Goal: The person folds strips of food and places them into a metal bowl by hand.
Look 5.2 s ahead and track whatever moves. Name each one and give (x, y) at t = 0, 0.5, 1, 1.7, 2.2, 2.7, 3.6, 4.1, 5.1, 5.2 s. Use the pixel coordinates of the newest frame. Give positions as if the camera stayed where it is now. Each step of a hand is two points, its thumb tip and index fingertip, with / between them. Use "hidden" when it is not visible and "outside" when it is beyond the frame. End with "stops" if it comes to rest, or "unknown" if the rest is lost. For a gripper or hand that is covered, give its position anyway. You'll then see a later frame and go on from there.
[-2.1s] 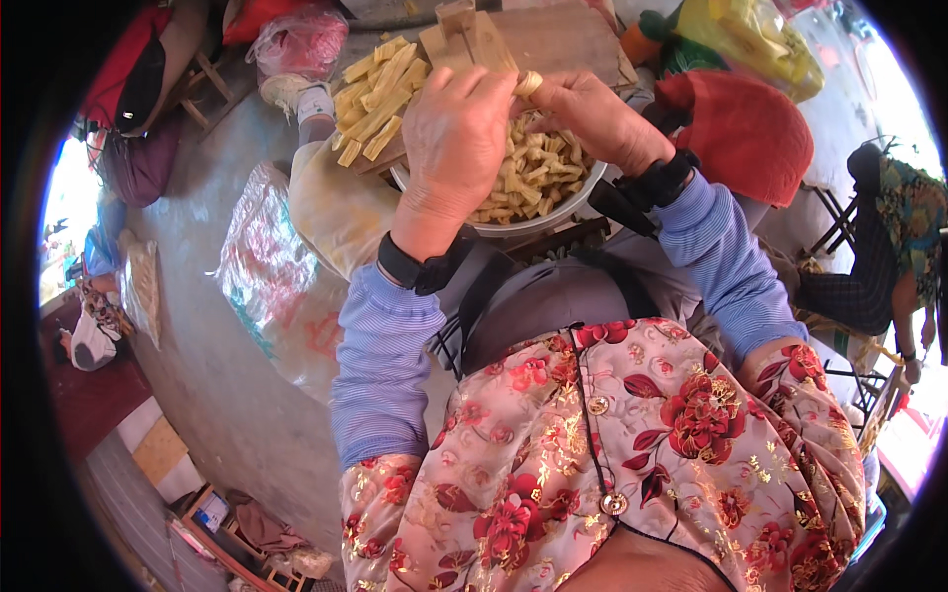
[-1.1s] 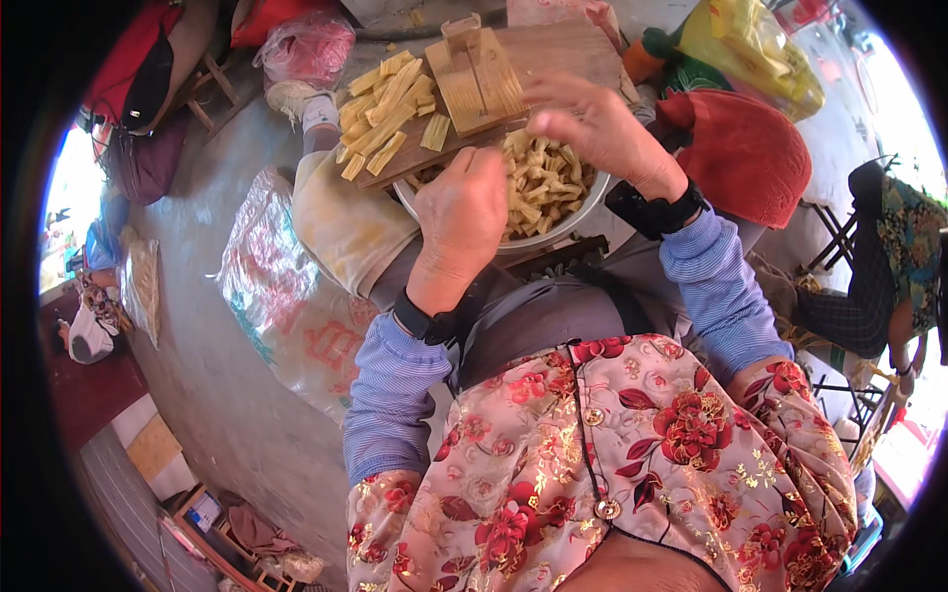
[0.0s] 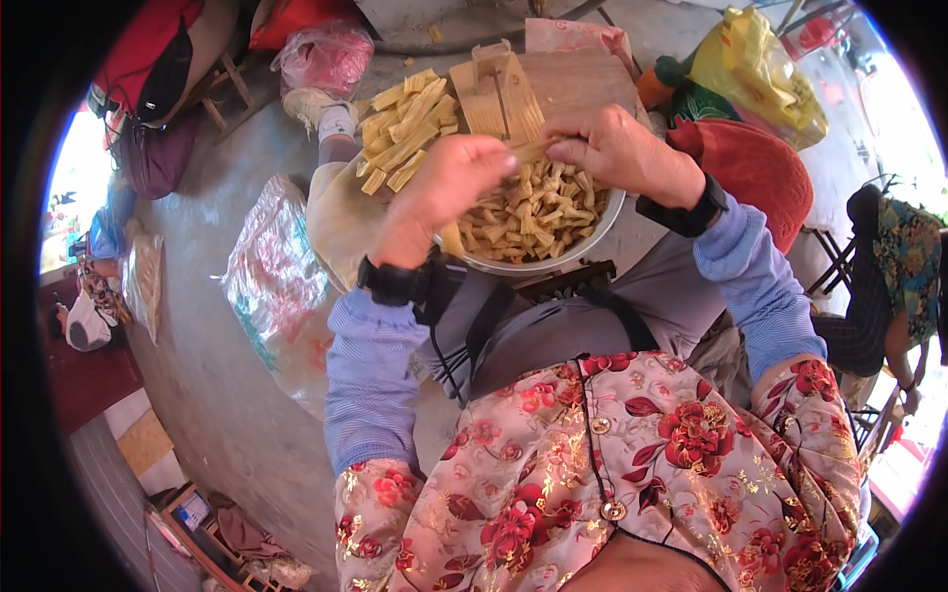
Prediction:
short yellow tofu skin strip: (529, 151) (490, 118) (483, 139) (529, 151) (547, 184) (533, 166) (556, 211) (506, 119) hidden hidden
left hand: (512, 156)/(515, 170) (479, 124)/(465, 131) (467, 149)/(461, 155) (536, 173)/(546, 176) (534, 196)/(540, 164) (531, 168)/(533, 172) (531, 224)/(523, 227) (479, 122)/(483, 124) (298, 243)/(301, 236) (349, 255)/(355, 249)
right hand: (555, 154)/(547, 139) (530, 119)/(530, 118) (543, 137)/(541, 120) (529, 156)/(528, 155) (542, 177)/(518, 189) (548, 178)/(541, 170) (579, 217)/(574, 207) (538, 107)/(530, 105) (592, 202)/(586, 189) (582, 216)/(579, 207)

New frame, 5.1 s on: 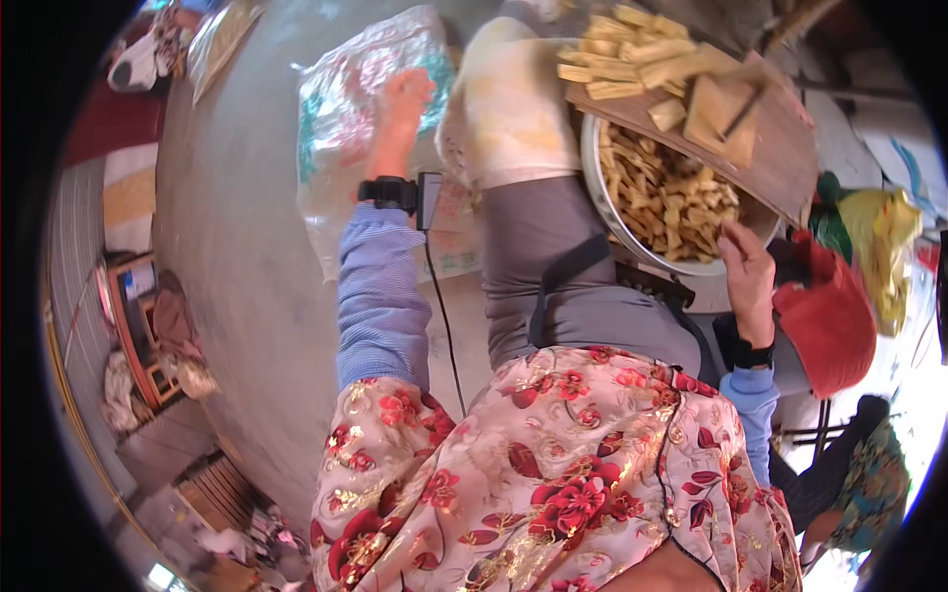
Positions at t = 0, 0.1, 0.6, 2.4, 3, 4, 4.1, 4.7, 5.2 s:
long yellow tofu skin strip: hidden hidden hidden (694, 228) (694, 235) (742, 201) (741, 205) (728, 216) (745, 200)
left hand: (435, 75)/(438, 71) (464, 120)/(471, 118) (492, 226)/(490, 212) (598, 167)/(601, 122) (635, 231)/(640, 209) (744, 221)/(748, 216) (737, 224)/(741, 223) (717, 223)/(740, 200) (736, 197)/(734, 188)
right hand: (726, 240)/(728, 226) (708, 243)/(708, 233) (690, 221)/(688, 220) (735, 248)/(724, 224) (755, 266)/(759, 268) (750, 202)/(751, 180) (748, 205)/(752, 185) (727, 207)/(697, 195) (739, 212)/(738, 203)

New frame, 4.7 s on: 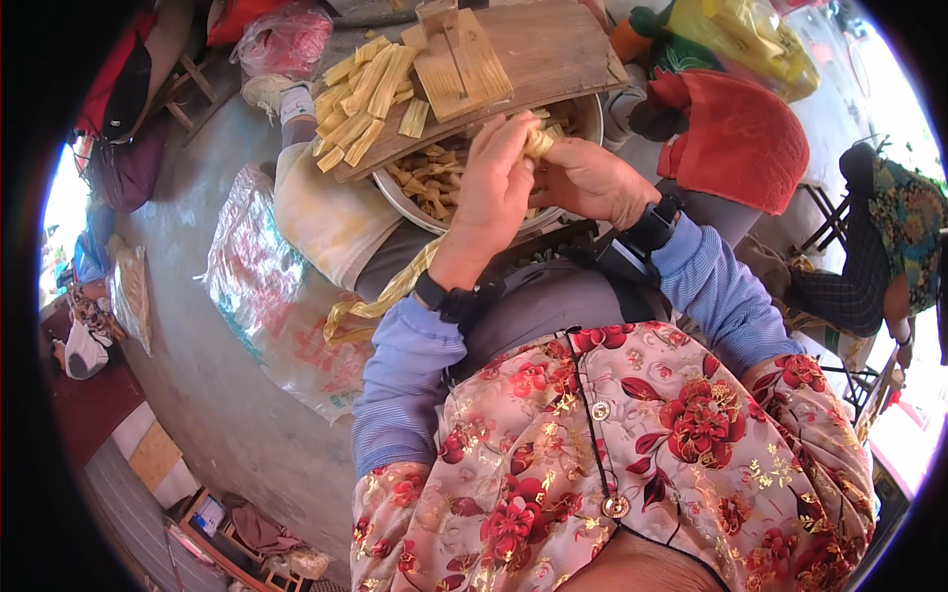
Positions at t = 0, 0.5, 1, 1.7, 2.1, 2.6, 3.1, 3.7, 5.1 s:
long yellow tofu skin strip: (538, 144) (539, 117) (536, 132) (543, 146) (542, 150) (540, 145) (468, 97) (435, 84) (536, 160)
left hand: (529, 160)/(529, 123) (528, 122)/(523, 116) (535, 147)/(544, 174) (539, 168)/(543, 184) (517, 165)/(498, 177) (543, 154)/(527, 168) (453, 107)/(453, 105) (431, 92)/(427, 86) (528, 181)/(539, 192)
right hand: (530, 137)/(503, 150) (540, 132)/(534, 125) (551, 116)/(539, 122) (577, 89)/(561, 78) (577, 161)/(589, 139) (556, 150)/(545, 144) (515, 82)/(510, 74) (519, 89)/(504, 66) (552, 126)/(544, 117)

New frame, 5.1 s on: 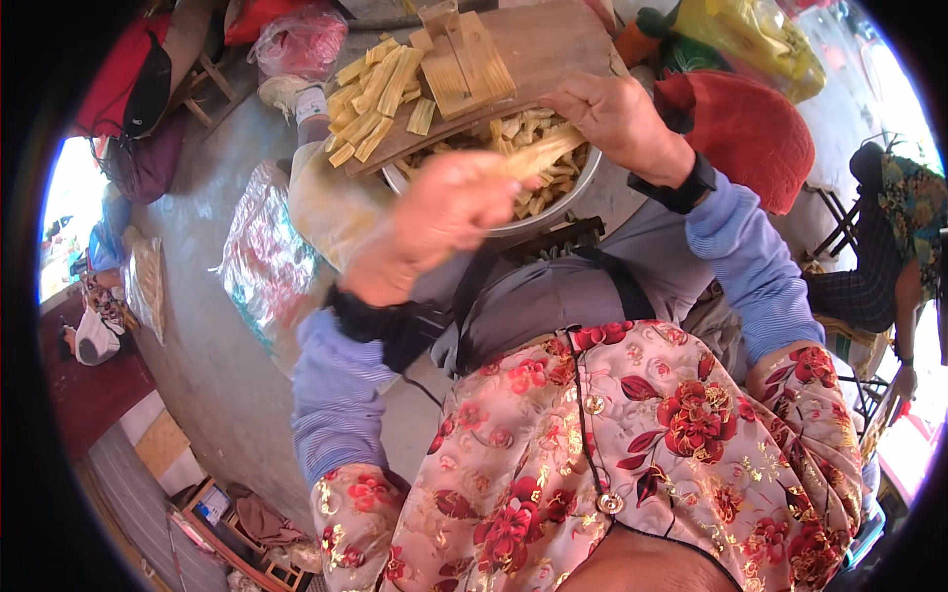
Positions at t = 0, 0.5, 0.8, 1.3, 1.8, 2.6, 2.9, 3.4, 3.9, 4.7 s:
long yellow tofu skin strip: (533, 157) (559, 116) (553, 131) (535, 143) (537, 175) (572, 201) (525, 111) (555, 130) (488, 261) (557, 133)
left hand: (523, 177)/(536, 188) (561, 138)/(573, 123) (555, 153)/(558, 158) (519, 157)/(518, 153) (540, 193)/(542, 144) (552, 184)/(564, 191) (513, 126)/(521, 113) (528, 134)/(553, 128) (675, 339)/(662, 289) (518, 189)/(521, 161)
right hand: (550, 124)/(542, 116) (555, 118)/(552, 109) (557, 126)/(538, 100) (533, 141)/(533, 156) (538, 168)/(511, 167) (597, 60)/(587, 62) (596, 118)/(576, 132) (579, 131)/(558, 129) (775, 313)/(726, 295) (664, 136)/(610, 109)

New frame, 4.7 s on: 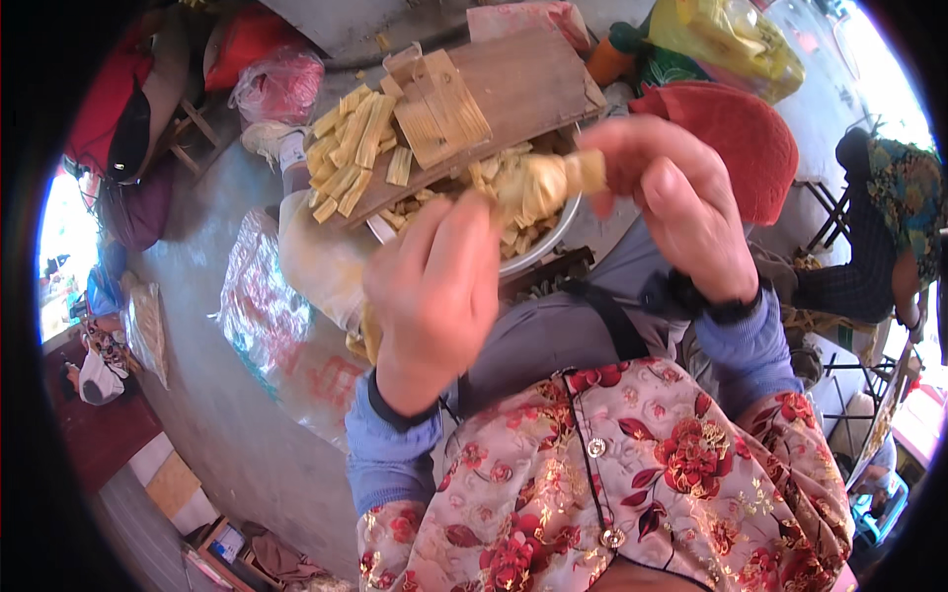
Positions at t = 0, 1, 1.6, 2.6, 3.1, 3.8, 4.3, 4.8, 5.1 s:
long yellow tofu skin strip: (530, 188) (545, 219) (519, 214) (440, 122) (389, 147) (437, 214) (556, 240) (532, 166) (519, 177)
left hand: (497, 246)/(496, 219) (541, 224)/(539, 211) (506, 227)/(500, 243) (421, 121)/(424, 122) (398, 156)/(408, 151) (460, 217)/(462, 203) (565, 271)/(577, 271) (538, 190)/(553, 181) (532, 198)/(542, 194)
right hand: (639, 183)/(583, 154) (576, 229)/(584, 216) (547, 216)/(544, 190) (461, 117)/(471, 118) (509, 149)/(483, 116) (525, 183)/(514, 170) (543, 195)/(537, 185) (529, 163)/(519, 165) (529, 173)/(518, 155)

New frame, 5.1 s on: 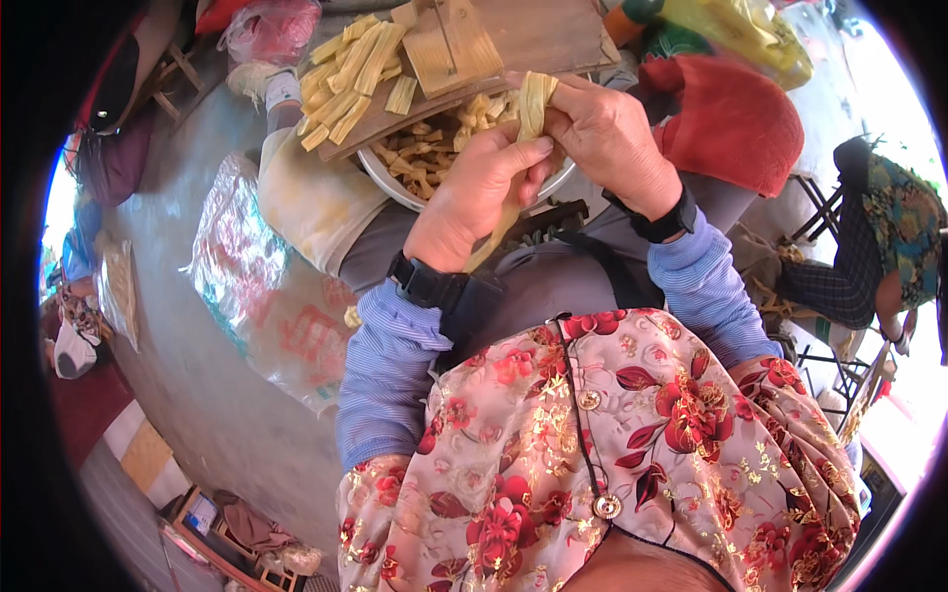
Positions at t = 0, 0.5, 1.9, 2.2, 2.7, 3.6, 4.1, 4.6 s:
long yellow tofu skin strip: (532, 115) (531, 149) (538, 143) (514, 116) (555, 86) (541, 147) (533, 114) (524, 122)
left hand: (544, 137)/(553, 135) (516, 152)/(532, 115) (493, 169)/(501, 177) (488, 142)/(488, 163) (546, 104)/(559, 101) (527, 168)/(536, 120) (510, 122)/(519, 104) (508, 146)/(501, 150)
right hand: (542, 114)/(533, 94) (525, 143)/(491, 156) (609, 82)/(598, 55) (562, 100)/(540, 132) (544, 74)/(529, 57) (528, 142)/(507, 151) (532, 136)/(525, 126) (552, 105)/(537, 100)

